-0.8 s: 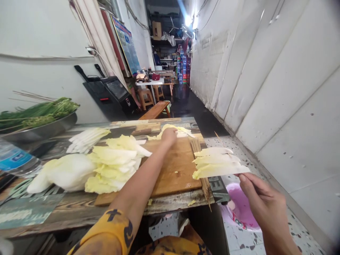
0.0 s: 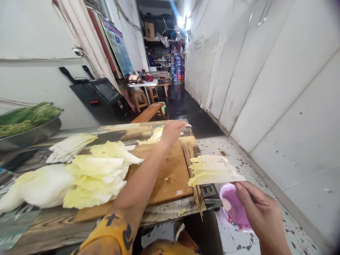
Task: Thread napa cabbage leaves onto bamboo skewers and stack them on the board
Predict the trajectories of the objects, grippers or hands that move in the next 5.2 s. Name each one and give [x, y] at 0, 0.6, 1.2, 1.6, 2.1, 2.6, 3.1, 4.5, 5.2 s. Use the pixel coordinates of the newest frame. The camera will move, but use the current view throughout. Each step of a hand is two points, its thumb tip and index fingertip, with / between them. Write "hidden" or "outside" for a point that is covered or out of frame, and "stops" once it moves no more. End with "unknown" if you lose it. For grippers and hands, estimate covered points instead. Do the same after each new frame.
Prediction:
skewer of cabbage leaves: [214, 171] [180, 169] [172, 205] [171, 208] [172, 210] [171, 214] [166, 200] [162, 171] [160, 168]
narrow cabbage leaf: [186, 126] [145, 138] [140, 190] [139, 192] [142, 188] [145, 190] [150, 186] [150, 165] [149, 164]
left hand: [184, 128]/[187, 128] [145, 145]/[149, 141] [146, 176]/[151, 176] [145, 178]/[151, 178] [148, 179]/[153, 182] [151, 181]/[156, 180] [146, 181]/[150, 170] [160, 199]/[158, 177] [159, 198]/[155, 176]
right hand: [235, 187]/[230, 186] [197, 174]/[195, 175] [194, 207]/[186, 199] [193, 209]/[184, 202] [194, 206]/[187, 202] [194, 209]/[187, 206] [190, 201]/[182, 196] [181, 205]/[175, 195] [174, 200]/[168, 189]

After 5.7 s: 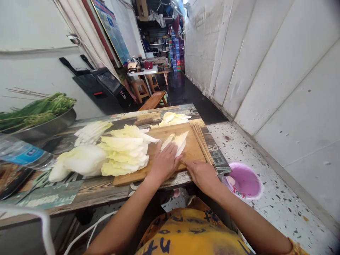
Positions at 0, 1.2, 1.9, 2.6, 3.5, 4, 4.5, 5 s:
skewer of cabbage leaves: [176, 143] [177, 142] [181, 142] [179, 142] [168, 118] [113, 106] [92, 128] [94, 130]
left hand: [180, 155]/[179, 146] [180, 155]/[179, 145] [182, 157]/[182, 147] [179, 153]/[176, 145] [155, 179]/[158, 168] [168, 171]/[167, 173] [170, 173]/[168, 173] [157, 174]/[162, 167]
right hand: [189, 165]/[186, 163] [183, 133]/[184, 133] [192, 138]/[191, 134] [186, 147]/[184, 145] [193, 128]/[193, 129] [118, 110]/[122, 109] [95, 136]/[97, 132] [198, 127]/[197, 128]

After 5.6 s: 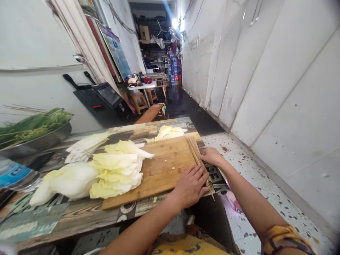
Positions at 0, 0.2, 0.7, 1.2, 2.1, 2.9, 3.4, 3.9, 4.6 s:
bamboo skewer: hidden hidden [198, 136] [208, 143] [206, 151] [213, 157] [212, 173] [203, 169] [185, 193]
small pile of cut cabbage leaves: [170, 132] [170, 132] [170, 132] [170, 132] [174, 132] [175, 149] [172, 150] stops
small yellow-tipped cabbage leaf: hidden hidden hidden hidden hidden [182, 143] [188, 146] [177, 150] [162, 206]
left hand: [210, 188]/[210, 174] [210, 188]/[210, 174] [213, 181]/[207, 177] [178, 132]/[179, 123] [171, 135]/[172, 131] [174, 153]/[179, 138] [192, 148]/[193, 147] [179, 148]/[180, 147] [167, 187]/[168, 185]
right hand: [200, 155]/[202, 154] [199, 152]/[201, 151] [197, 139]/[198, 139] [211, 146]/[211, 150] [209, 158]/[210, 161] [219, 160]/[217, 163] [222, 174]/[212, 172] [215, 183]/[205, 171] [205, 202]/[190, 194]

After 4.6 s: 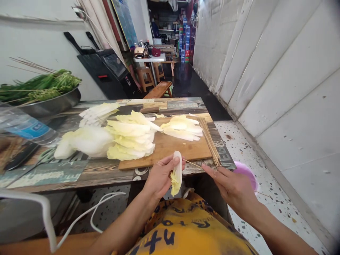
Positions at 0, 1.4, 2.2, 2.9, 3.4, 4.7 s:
bamboo skewer: [198, 166] [199, 166] [198, 166] [197, 159] [217, 162] [207, 160]
small yellow-tipped cabbage leaf: [176, 173] [176, 172] [181, 177] [197, 175] [211, 169] [209, 177]
pale cabbage leaf strip: [181, 135] [181, 135] [181, 135] [181, 135] [189, 136] [179, 158]
left hand: [183, 158]/[181, 157] [183, 160]/[183, 161] [193, 167]/[191, 170] [205, 163]/[205, 166] [185, 138]/[187, 134] [188, 146]/[189, 148]
right hand: [217, 175]/[202, 167] [215, 176]/[204, 168] [207, 170]/[196, 169] [213, 169]/[207, 172] [225, 167]/[220, 169] [225, 172]/[214, 168]

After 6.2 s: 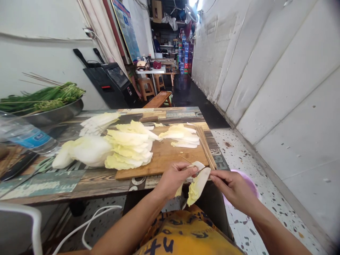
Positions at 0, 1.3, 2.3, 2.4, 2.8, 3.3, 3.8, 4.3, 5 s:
bamboo skewer: [204, 169] [205, 169] [207, 171] [207, 172] [205, 171] [218, 160] [218, 162] [205, 161] [207, 162]
small yellow-tipped cabbage leaf: [198, 186] [209, 188] [213, 192] [211, 193] [203, 189] [214, 174] [216, 175] [209, 179] [209, 181]
pale cabbage leaf strip: [189, 174] hidden [183, 175] [187, 179] [190, 179] [207, 166] [210, 168] [203, 173] [203, 175]
slender cabbage leaf: [184, 145] [184, 145] [184, 145] [184, 145] [184, 145] [184, 145] [192, 150] [186, 160] [186, 160]
right hand: [211, 176]/[201, 174] [221, 180]/[210, 178] [223, 181]/[211, 178] [222, 181]/[210, 178] [213, 177]/[201, 177] [228, 170]/[222, 174] [229, 173]/[222, 173] [221, 175]/[218, 182] [223, 176]/[214, 174]

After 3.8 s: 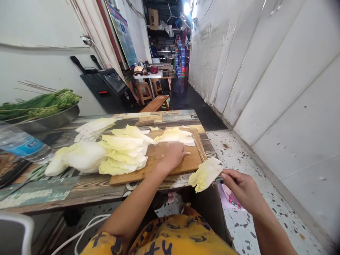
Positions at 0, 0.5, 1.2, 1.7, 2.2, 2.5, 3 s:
bamboo skewer: [211, 164] [198, 164] [200, 165] stops
small yellow-tipped cabbage leaf: [209, 177] [203, 181] [203, 183] [203, 185] [203, 186] [204, 188] [200, 184]
pale cabbage leaf strip: [202, 171] [196, 175] [196, 178] [196, 179] [196, 180] [197, 182] [193, 179]
slender cabbage leaf: [185, 153] [176, 163] [174, 163] [176, 167] [175, 167] [175, 169] [181, 168]
left hand: [186, 151]/[184, 153] [185, 153]/[184, 153] [184, 153]/[183, 154] [186, 155]/[185, 156] [187, 156]/[186, 157] [188, 158]/[186, 161] [193, 163]/[192, 165]
right hand: [222, 175]/[216, 175] [214, 177]/[211, 184] [216, 177]/[207, 176] [215, 178]/[206, 177] [215, 179]/[206, 177] [216, 179]/[206, 178] [210, 176]/[201, 176]

